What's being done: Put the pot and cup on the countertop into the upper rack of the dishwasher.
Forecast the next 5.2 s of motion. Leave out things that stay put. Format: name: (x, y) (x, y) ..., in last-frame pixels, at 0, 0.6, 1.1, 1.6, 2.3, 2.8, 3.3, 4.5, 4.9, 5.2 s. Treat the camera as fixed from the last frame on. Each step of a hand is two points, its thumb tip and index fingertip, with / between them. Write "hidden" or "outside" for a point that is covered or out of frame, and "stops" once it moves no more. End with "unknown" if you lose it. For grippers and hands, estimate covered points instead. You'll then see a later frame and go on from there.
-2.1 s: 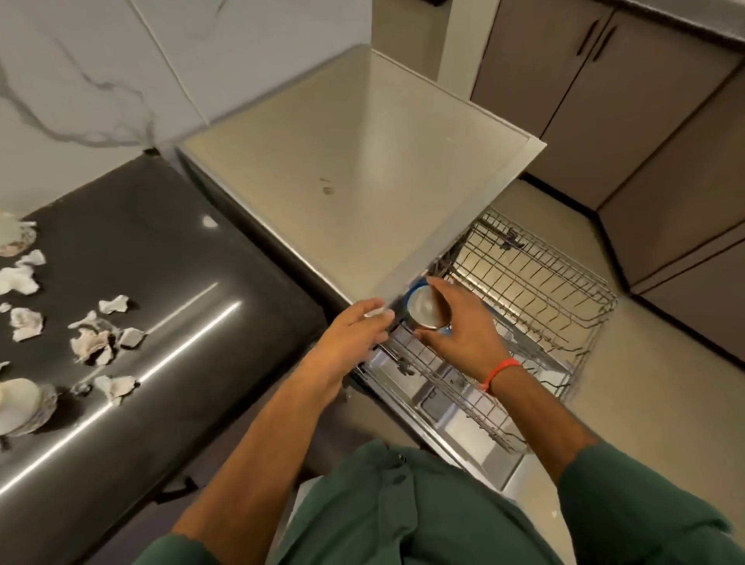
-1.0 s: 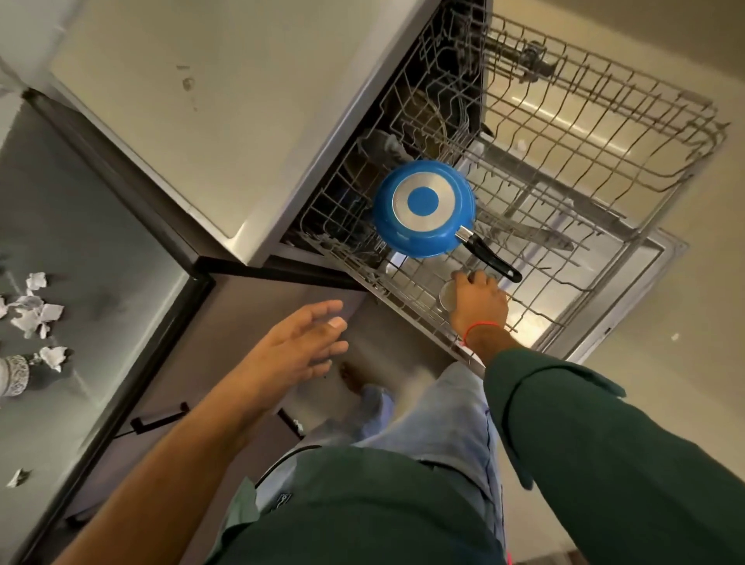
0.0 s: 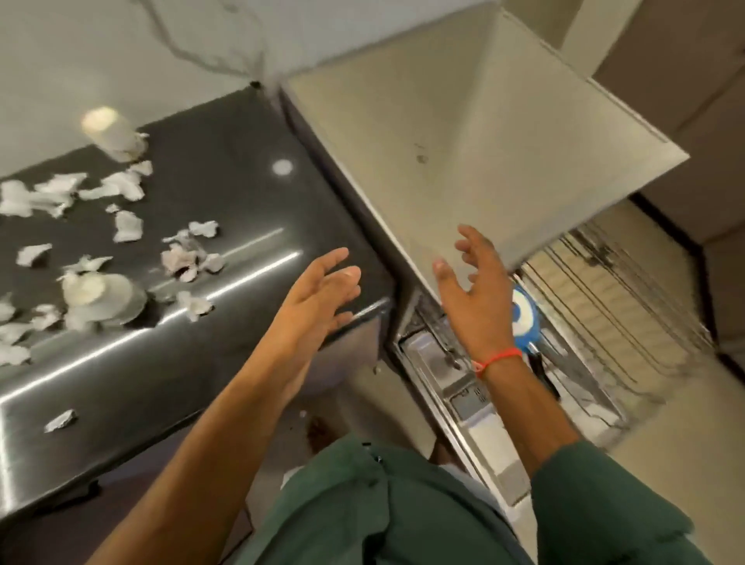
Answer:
white teacup with patterned rim: (105, 298) (113, 292) (137, 285) (192, 245) (460, 225) (602, 260) (662, 310) (636, 336) (638, 336) (648, 332)
left hand: (357, 274)/(354, 251) (84, 316)/(71, 302) (40, 353)/(26, 345) (122, 276)/(114, 263) (462, 224)/(467, 206) (634, 250)/(635, 237) (672, 288)/(673, 281) (661, 322)/(656, 315) (667, 332)/(657, 324) (682, 320)/(673, 309)
right hand: (440, 263)/(461, 229) (151, 297)/(142, 254) (88, 321)/(87, 273) (134, 275)/(138, 214) (441, 235)/(483, 204) (600, 255)/(651, 242) (652, 288)/(707, 287) (637, 326)/(670, 333) (639, 328)/(670, 335) (644, 324)/(675, 327)

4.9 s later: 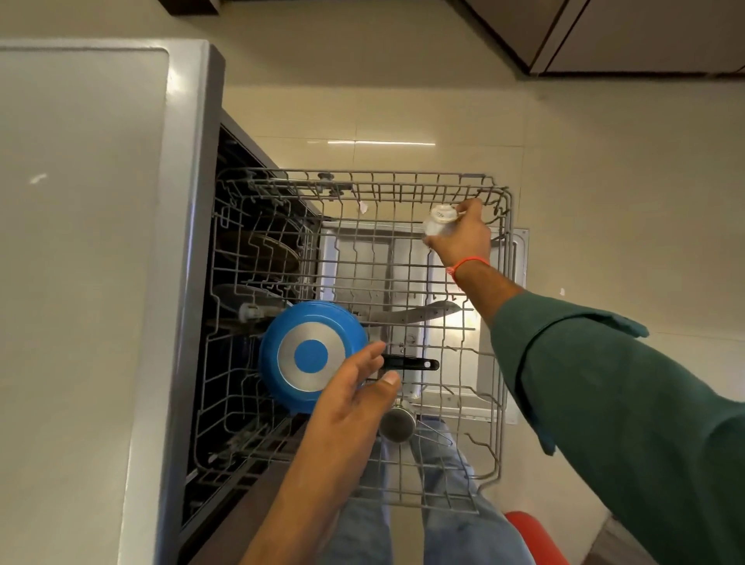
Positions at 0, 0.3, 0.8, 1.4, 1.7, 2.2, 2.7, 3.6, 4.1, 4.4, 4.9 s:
left hand: (395, 374)/(390, 340) (376, 393)/(368, 351) (205, 551)/(188, 473) outside outside outside outside outside outside outside outside
right hand: (424, 238)/(455, 209) (413, 258)/(443, 220) (272, 435)/(325, 328) outside outside outside outside outside outside outside outside

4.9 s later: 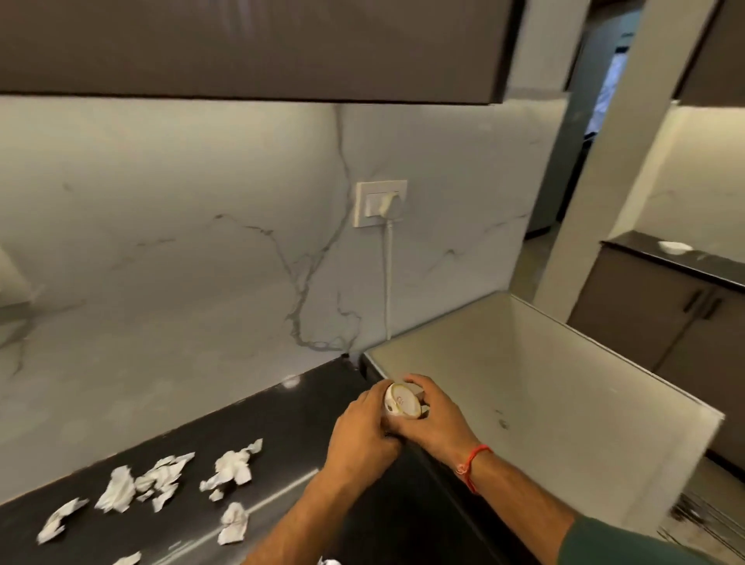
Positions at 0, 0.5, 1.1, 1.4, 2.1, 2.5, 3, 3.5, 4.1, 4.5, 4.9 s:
white floral mug: (403, 401) (589, 474) outside outside (734, 550) (695, 528) (682, 521) (679, 527) stops
left hand: (404, 441)/(403, 390) (620, 517)/(588, 461) outside outside outside/(713, 537) outside/(709, 536) outside/(694, 535) outside/(707, 533) outside outside/(689, 536) outside
right hand: (379, 425)/(399, 381) (596, 495)/(596, 461) outside outside (724, 542)/(744, 549) (684, 519)/(705, 529) (671, 511)/(689, 522) (726, 563)/outside outside outside outside/(606, 540)

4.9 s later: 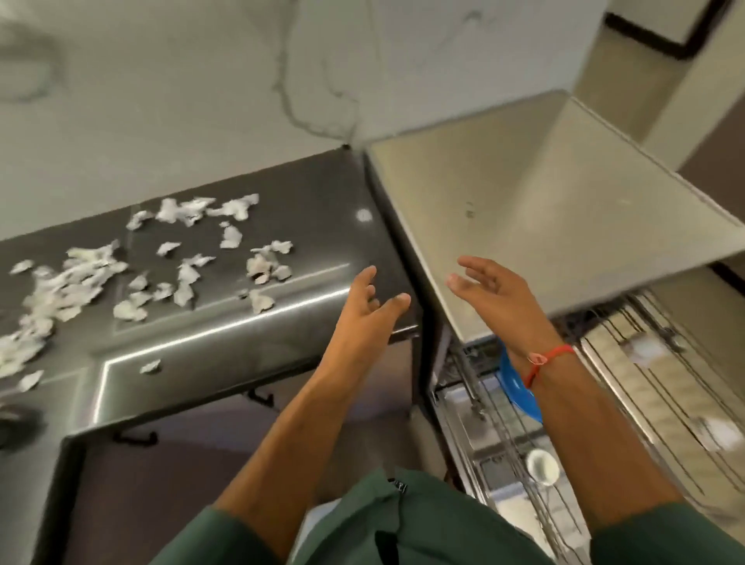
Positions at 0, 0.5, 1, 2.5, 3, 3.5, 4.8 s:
larger steel pot with wire handle: hidden outside outside outside (63, 321) (188, 281) (460, 337)
left hand: (406, 292)/(375, 262) (147, 357)/(126, 334) outside outside (39, 328)/(40, 319) (169, 286)/(169, 269) (446, 321)/(470, 304)
right hand: (446, 276)/(452, 257) (183, 323)/(191, 299) (19, 363)/(26, 341) outside (36, 347)/(36, 293) (166, 298)/(181, 253) (423, 328)/(491, 319)

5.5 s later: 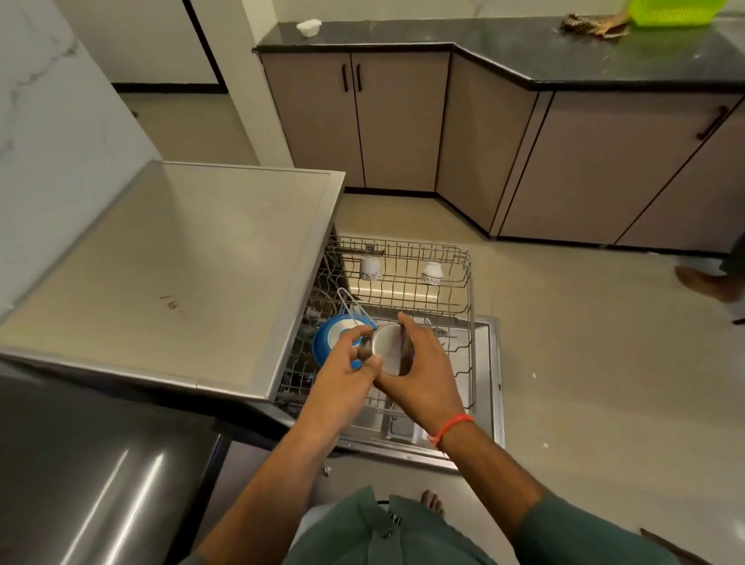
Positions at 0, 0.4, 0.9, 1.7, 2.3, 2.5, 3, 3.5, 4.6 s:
larger steel pot with wire handle: (387, 348) (398, 316) (414, 292) (411, 293) (399, 295) stops
left hand: (377, 356)/(375, 326) (388, 322)/(381, 300) (384, 292)/(376, 282) (386, 294)/(377, 291) (379, 296)/(370, 292) (375, 292)/(368, 288) (371, 274)/(360, 264) (384, 287)/(366, 271) (486, 289)/(435, 279)
right hand: (367, 363)/(399, 310) (380, 327)/(403, 288) (412, 304)/(408, 263) (415, 298)/(407, 273) (403, 301)/(392, 275) (394, 304)/(391, 270) (397, 283)/(420, 256) (430, 305)/(456, 263) (513, 276)/(511, 221)

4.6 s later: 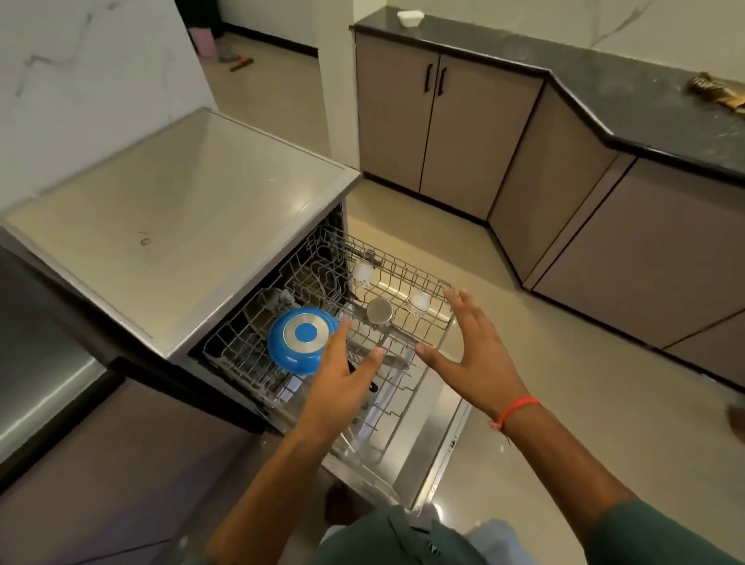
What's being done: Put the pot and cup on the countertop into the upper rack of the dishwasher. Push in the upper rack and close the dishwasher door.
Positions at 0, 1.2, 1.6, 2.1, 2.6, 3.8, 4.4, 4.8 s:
grey wire upper dishwasher rack: (343, 338) (343, 338) (343, 338) (343, 338) (343, 338) (343, 338) (333, 319) (316, 313)
left hand: (380, 346)/(347, 313) (430, 355)/(367, 341) (429, 349)/(371, 347) (447, 349)/(412, 371) (415, 372)/(385, 387) (420, 385)/(416, 385) (397, 375)/(396, 377) (376, 365)/(375, 369)
right hand: (417, 344)/(448, 284) (454, 343)/(437, 277) (452, 332)/(426, 276) (469, 314)/(431, 276) (445, 313)/(428, 311) (435, 353)/(432, 354) (414, 342)/(410, 346) (396, 333)/(394, 337)

